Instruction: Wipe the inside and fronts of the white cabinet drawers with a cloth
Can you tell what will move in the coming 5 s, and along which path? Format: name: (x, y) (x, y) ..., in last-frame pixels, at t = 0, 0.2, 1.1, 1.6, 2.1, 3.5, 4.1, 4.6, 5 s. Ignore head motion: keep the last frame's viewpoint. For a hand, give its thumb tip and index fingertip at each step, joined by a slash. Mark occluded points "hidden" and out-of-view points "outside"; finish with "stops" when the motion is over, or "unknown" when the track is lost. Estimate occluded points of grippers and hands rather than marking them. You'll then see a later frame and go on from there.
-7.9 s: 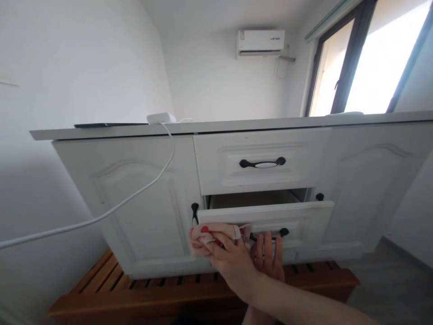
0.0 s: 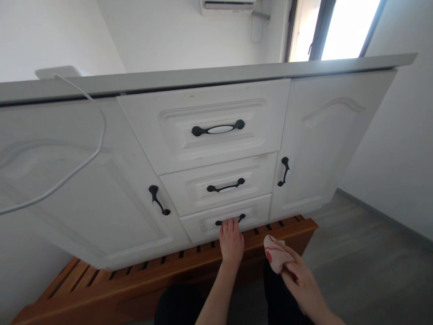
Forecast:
pink patterned cloth: (276, 254) (275, 247) (279, 237) (236, 210) (200, 230) hidden (210, 219) (204, 268) (212, 273)
white drawer with black handle: (229, 219) (230, 222) (246, 297) (246, 297) (246, 301) (245, 297) (246, 301) stops
left hand: (236, 232)/(237, 219) (237, 235)/(238, 223) (267, 321)/(262, 293) (265, 317)/(263, 295) (266, 318)/(264, 296) (261, 315)/(262, 295) (262, 315)/(263, 296) (263, 317)/(264, 300) (263, 318)/(263, 296)
right hand: (280, 267)/(278, 274) (278, 261)/(271, 259) (268, 224)/(258, 223) (223, 207)/(220, 204) (198, 226)/(190, 223) unknown

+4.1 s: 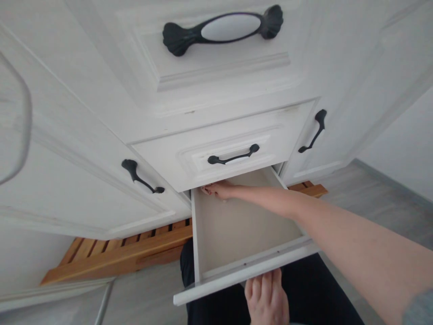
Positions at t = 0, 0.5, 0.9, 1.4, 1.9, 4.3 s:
pink patterned cloth: (213, 190) (211, 238) (220, 243) (232, 250) (240, 180) hidden
left hand: (276, 282)/(278, 267) (277, 283)/(278, 270) (276, 284)/(278, 268) (276, 285)/(278, 269) (275, 283)/(278, 268) (278, 288)/(283, 277)
right hand: (216, 194)/(211, 196) (217, 246)/(211, 248) unknown

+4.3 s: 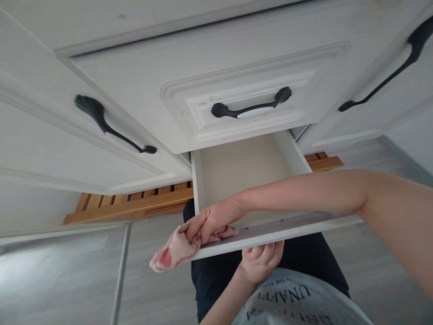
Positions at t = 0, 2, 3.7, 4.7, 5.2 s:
pink patterned cloth: hidden hidden (418, 225) (190, 222) (186, 193)
white drawer with black handle: (264, 238) (261, 236) (266, 237) (252, 178) (242, 164)
left hand: (276, 247)/(283, 241) (274, 243)/(283, 236) (269, 241)/(281, 233) (253, 192)/(260, 181) (244, 178)/(237, 159)

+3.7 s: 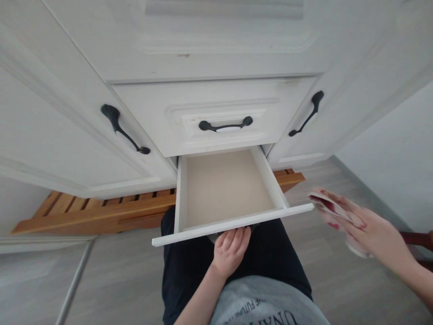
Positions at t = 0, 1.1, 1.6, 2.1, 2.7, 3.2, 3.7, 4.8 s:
pink patterned cloth: (338, 217) (169, 216) (170, 190) (170, 169) (193, 188) (172, 179) hidden (201, 171)
white drawer with black handle: (233, 227) (227, 180) (217, 162) (224, 161) stops
left hand: (240, 239)/(249, 230) (230, 197)/(236, 186) (220, 179)/(215, 163) (230, 177)/(231, 166) (228, 246)/(229, 235) (233, 247)/(230, 241) stops
right hand: (335, 214)/(334, 197) (184, 220)/(172, 219) unknown

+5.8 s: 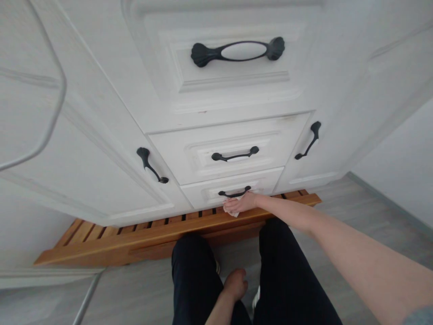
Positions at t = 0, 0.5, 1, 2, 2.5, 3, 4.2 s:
pink patterned cloth: (232, 207) (290, 195) (277, 254) (264, 230) (266, 234) (260, 237) (268, 247)
left hand: (251, 283)/(246, 276) (251, 283)/(248, 275) (254, 244)/(257, 233) (262, 267)/(243, 234) (244, 233)/(239, 221) (249, 238)/(244, 226) (244, 244)/(243, 241)
right hand: (233, 216)/(226, 210) (284, 200)/(279, 203) (281, 232)/(279, 243) (275, 211)/(268, 220) (287, 216)/(270, 220) (288, 204)/(278, 205) (285, 247)/(269, 241)

